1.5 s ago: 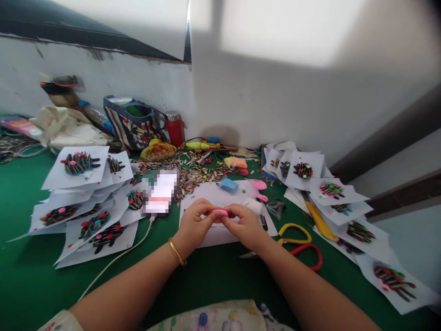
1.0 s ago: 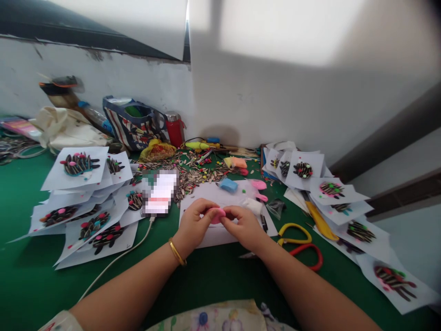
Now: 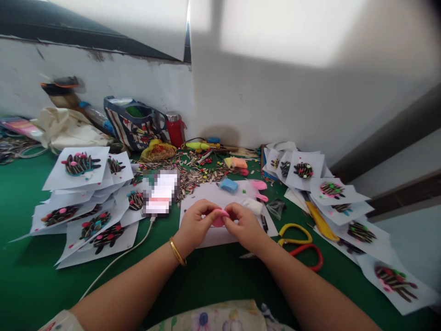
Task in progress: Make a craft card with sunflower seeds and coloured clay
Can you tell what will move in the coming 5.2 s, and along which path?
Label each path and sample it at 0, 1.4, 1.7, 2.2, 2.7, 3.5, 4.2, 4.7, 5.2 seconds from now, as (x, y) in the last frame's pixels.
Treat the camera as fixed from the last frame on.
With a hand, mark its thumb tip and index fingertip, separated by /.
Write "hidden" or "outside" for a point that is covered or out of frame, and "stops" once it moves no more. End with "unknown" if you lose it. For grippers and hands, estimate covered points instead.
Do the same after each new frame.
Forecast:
left hand: (222, 211)/(222, 211) (219, 208)/(220, 205) (223, 211)/(220, 213) (222, 209)/(226, 211) (223, 211)/(225, 219) (224, 214)/(224, 216) (219, 207)/(221, 214) (224, 214)/(223, 201) (224, 213)/(222, 205)
right hand: (223, 217)/(222, 218) (222, 217)/(219, 217) (224, 214)/(222, 213) (224, 215)/(218, 203) (222, 221)/(213, 210) (223, 217)/(215, 208) (236, 204)/(225, 197) (224, 211)/(225, 212) (224, 213)/(226, 214)

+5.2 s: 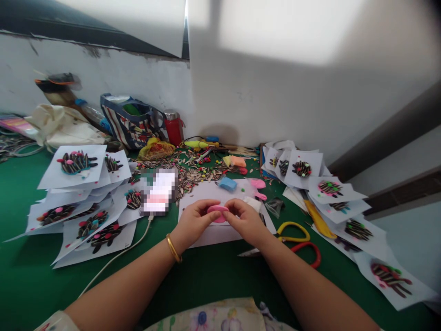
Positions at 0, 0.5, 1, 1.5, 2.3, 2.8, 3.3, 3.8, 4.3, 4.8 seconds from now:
flat pink clay piece: (218, 213) (218, 216) (217, 217) (217, 219) (220, 225) (220, 227) (217, 217) (222, 214) (221, 216) (221, 223)
left hand: (222, 212)/(221, 204) (221, 210)/(221, 212) (221, 211)/(221, 212) (222, 210)/(220, 211) (224, 215)/(225, 217) (225, 215)/(226, 220) (220, 208)/(222, 213) (223, 212)/(222, 201) (224, 212)/(225, 215) (225, 215)/(226, 217)
right hand: (222, 212)/(224, 213) (221, 215)/(223, 214) (219, 219)/(221, 214) (220, 216)/(220, 215) (225, 213)/(215, 210) (229, 210)/(214, 212) (233, 205)/(220, 203) (224, 209)/(223, 210) (225, 210)/(220, 205) (227, 210)/(216, 211)

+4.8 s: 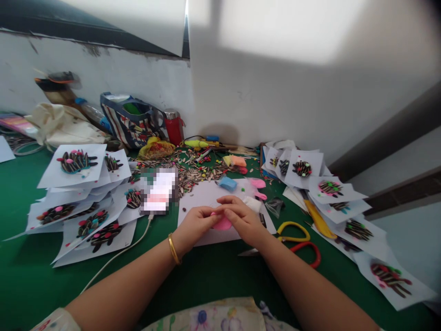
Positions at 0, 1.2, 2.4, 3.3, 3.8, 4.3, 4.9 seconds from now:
flat pink clay piece: (221, 222) (218, 213) (221, 214) (219, 222) (218, 218) (220, 217) (220, 213)
left hand: (225, 214)/(226, 217) (218, 206)/(223, 208) (218, 208)/(220, 201) (223, 213)/(223, 215) (221, 208)/(224, 209) (222, 210)/(220, 212) (222, 211)/(220, 213)
right hand: (227, 210)/(215, 210) (223, 209)/(221, 202) (223, 212)/(219, 211) (225, 212)/(215, 206) (221, 212)/(222, 209) (223, 209)/(223, 211) (220, 213)/(221, 213)

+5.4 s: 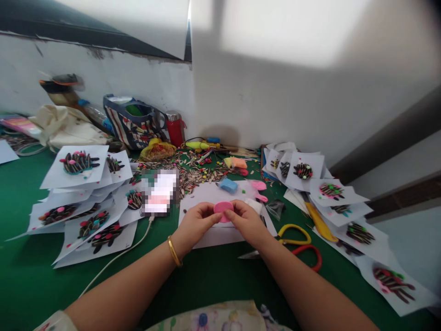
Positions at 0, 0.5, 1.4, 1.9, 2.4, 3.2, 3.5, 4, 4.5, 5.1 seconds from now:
flat pink clay piece: (223, 211) (221, 212) (219, 211) (232, 200) (219, 208) stops
left hand: (225, 214)/(222, 214) (220, 208)/(220, 212) (221, 210)/(220, 204) (212, 204)/(210, 191) (213, 225)/(216, 198) (217, 222)/(216, 200) (217, 222)/(216, 199) (218, 216)/(216, 199) stops
right hand: (224, 211)/(224, 211) (225, 209)/(224, 211) (223, 213)/(222, 214) (237, 198)/(234, 196) (224, 203)/(218, 201) (224, 205)/(220, 199) (224, 203)/(219, 199) (223, 206)/(218, 201) (231, 203)/(223, 199) (226, 214)/(229, 210)

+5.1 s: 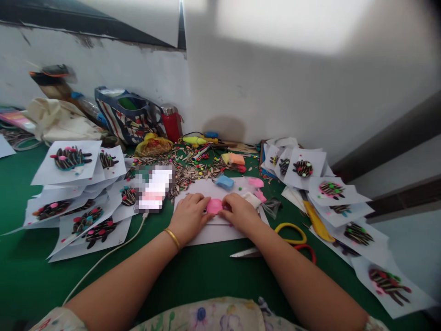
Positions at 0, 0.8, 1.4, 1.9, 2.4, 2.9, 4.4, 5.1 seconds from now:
left hand: (213, 214)/(212, 200) (212, 223)/(212, 198) stops
right hand: (220, 212)/(224, 208) (215, 212)/(221, 208) (212, 212)/(218, 209) (221, 214)/(213, 210) (226, 224)/(218, 213) (223, 219)/(216, 214) (241, 203)/(233, 196) (225, 222)/(214, 215)

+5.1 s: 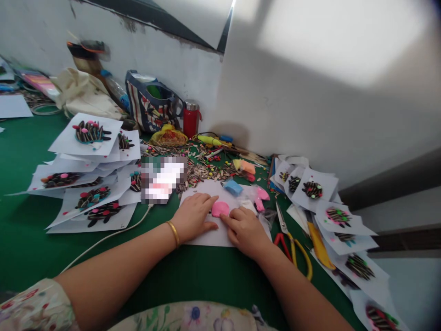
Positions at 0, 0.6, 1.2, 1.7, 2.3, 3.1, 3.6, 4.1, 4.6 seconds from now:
small white paper card: (218, 220) (218, 220) (218, 220) (218, 220) (218, 220) (218, 220) (218, 220) (218, 220) (230, 222)
right hand: (230, 226)/(220, 216) (226, 227)/(217, 216) (223, 227)/(213, 216) (227, 225)/(217, 215) (229, 225)/(221, 217) (238, 221)/(232, 208) (235, 228)/(230, 206) (236, 224)/(230, 201) (239, 225)/(232, 206)

